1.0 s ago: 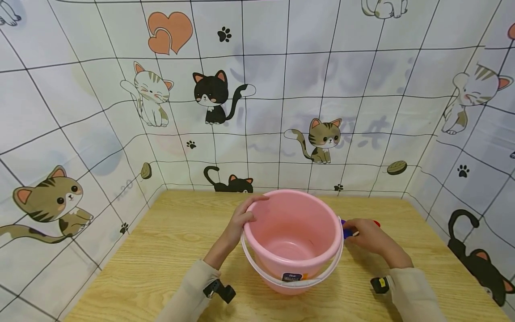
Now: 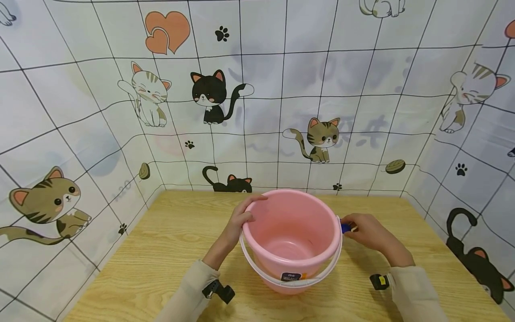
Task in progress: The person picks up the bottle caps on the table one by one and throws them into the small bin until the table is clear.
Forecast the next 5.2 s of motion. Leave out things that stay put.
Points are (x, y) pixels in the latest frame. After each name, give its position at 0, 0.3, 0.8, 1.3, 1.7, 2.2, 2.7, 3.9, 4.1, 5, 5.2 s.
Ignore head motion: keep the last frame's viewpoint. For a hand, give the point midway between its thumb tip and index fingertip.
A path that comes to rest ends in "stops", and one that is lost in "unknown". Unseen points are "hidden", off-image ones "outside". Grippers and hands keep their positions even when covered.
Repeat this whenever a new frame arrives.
blue bottle cap: (345, 228) (345, 227) (344, 226) (344, 223) (344, 222) (344, 220) (344, 220) (345, 217) stops
right hand: (343, 231) (343, 230) (343, 228) (342, 226) (342, 225) (342, 223) (342, 223) (345, 219) stops

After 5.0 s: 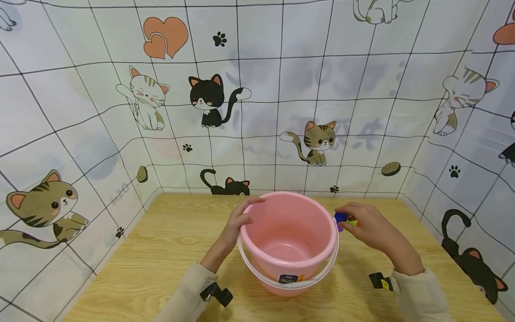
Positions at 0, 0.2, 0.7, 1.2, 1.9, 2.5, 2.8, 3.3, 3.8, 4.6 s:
blue bottle cap: (340, 216) (340, 217) (339, 214) (338, 206) (326, 192) (310, 181) (304, 176) (297, 175) (292, 178) (289, 181)
right hand: (340, 219) (340, 218) (339, 215) (338, 208) (326, 196) (310, 184) (304, 180) (298, 178) (293, 181) (289, 183)

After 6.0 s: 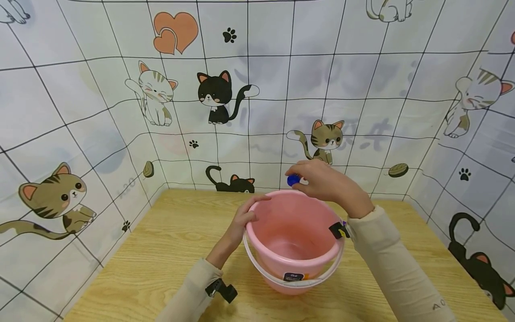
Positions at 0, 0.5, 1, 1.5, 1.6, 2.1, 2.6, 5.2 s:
right hand: (293, 183) (293, 184) (293, 183) (299, 180) (300, 180) (313, 184) (321, 192) (333, 228)

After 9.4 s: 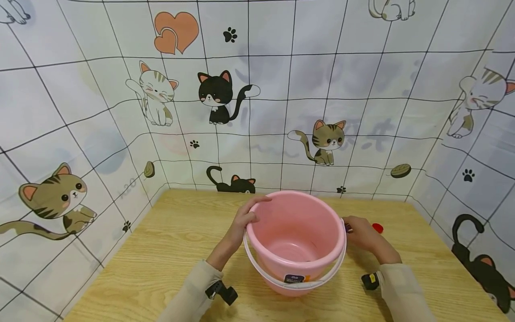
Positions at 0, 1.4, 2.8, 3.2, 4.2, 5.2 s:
purple bottle cap: (347, 227) (347, 221) (346, 216) (346, 214) stops
right hand: (339, 231) (340, 224) (344, 217) (345, 216) stops

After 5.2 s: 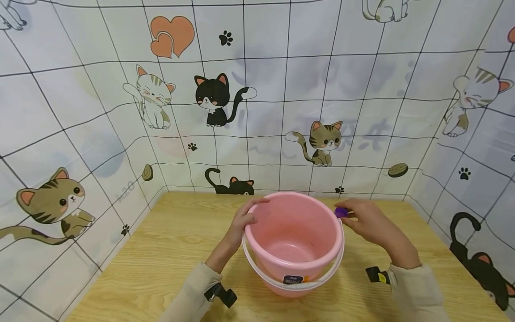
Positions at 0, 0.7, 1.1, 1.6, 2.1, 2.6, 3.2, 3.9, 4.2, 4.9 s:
purple bottle cap: (341, 212) (335, 206) (334, 202) (330, 196) (323, 190) (311, 182) (305, 181) (299, 183) stops
right hand: (341, 213) (334, 207) (333, 203) (330, 197) (322, 192) (311, 185) (305, 184) (299, 186) stops

